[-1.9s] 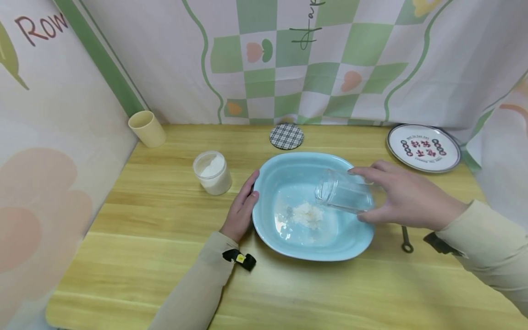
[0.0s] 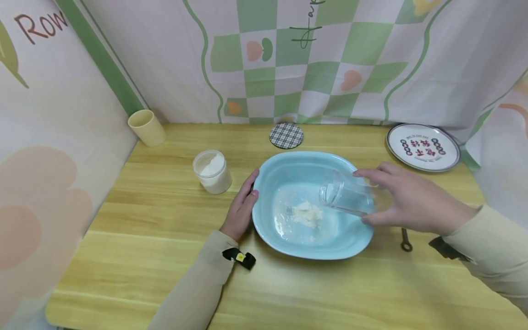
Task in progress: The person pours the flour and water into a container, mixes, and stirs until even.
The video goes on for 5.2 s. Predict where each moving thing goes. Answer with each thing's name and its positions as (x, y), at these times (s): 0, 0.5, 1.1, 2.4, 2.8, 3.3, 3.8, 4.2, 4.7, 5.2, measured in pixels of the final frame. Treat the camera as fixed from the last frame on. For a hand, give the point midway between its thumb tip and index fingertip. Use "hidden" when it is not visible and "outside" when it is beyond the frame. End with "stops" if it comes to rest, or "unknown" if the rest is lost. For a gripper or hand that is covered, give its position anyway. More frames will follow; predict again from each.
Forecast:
clear plastic water jar: (357, 194) (365, 188) (383, 178) (397, 148) stops
right hand: (367, 198) (372, 192) (385, 177) (405, 144) (405, 144) (416, 146) (423, 164) (421, 189) (419, 209) (422, 226)

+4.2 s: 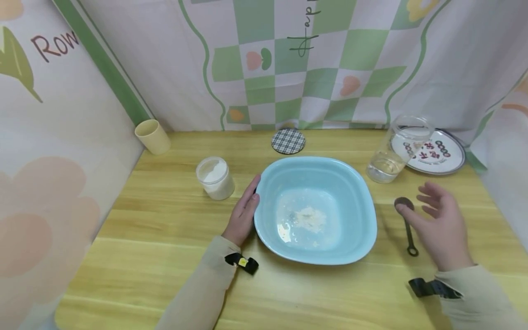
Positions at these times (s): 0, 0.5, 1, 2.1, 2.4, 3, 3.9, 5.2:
dark brown spoon: (408, 225) (408, 225) (408, 225) (405, 221) (403, 220) (391, 227) (390, 228) (399, 219)
right hand: (423, 192) (422, 212) (426, 230) (421, 244) (420, 245) (420, 246) (418, 249) (424, 243)

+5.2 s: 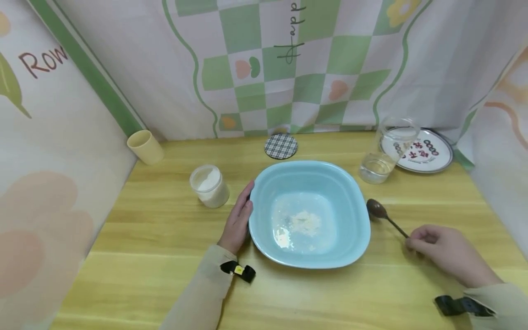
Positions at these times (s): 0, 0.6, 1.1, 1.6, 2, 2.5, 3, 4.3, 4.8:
dark brown spoon: (389, 219) (400, 210) (412, 192) (373, 193) (343, 196) (328, 203) (328, 208) (329, 211) (322, 213)
right hand: (417, 241) (444, 214) (461, 198) (414, 192) (380, 188) (352, 192) (351, 201) (349, 203) (343, 204)

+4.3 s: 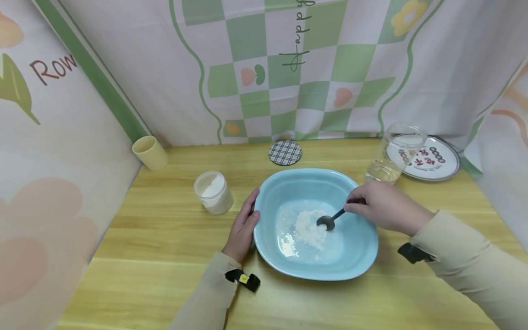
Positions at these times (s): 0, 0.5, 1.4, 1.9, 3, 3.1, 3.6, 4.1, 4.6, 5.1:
dark brown spoon: (334, 217) (327, 219) (317, 214) (337, 217) (321, 206) (325, 208) (336, 231) (325, 239) (323, 240) (319, 233)
right hand: (355, 210) (348, 211) (339, 204) (357, 206) (343, 205) (345, 206) (352, 220) (343, 237) (340, 236) (340, 228)

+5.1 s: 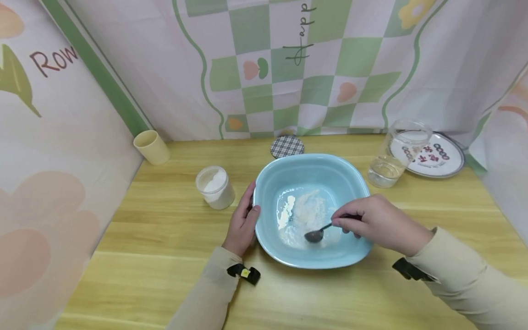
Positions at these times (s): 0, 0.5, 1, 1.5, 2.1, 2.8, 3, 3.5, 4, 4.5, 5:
dark brown spoon: (322, 229) (326, 229) (326, 231) (324, 238) (318, 230) (324, 237) (324, 221) (327, 237) (327, 238) (326, 218) (325, 191)
right hand: (343, 225) (345, 222) (345, 223) (342, 229) (339, 225) (342, 227) (344, 220) (346, 229) (346, 232) (345, 213) (343, 194)

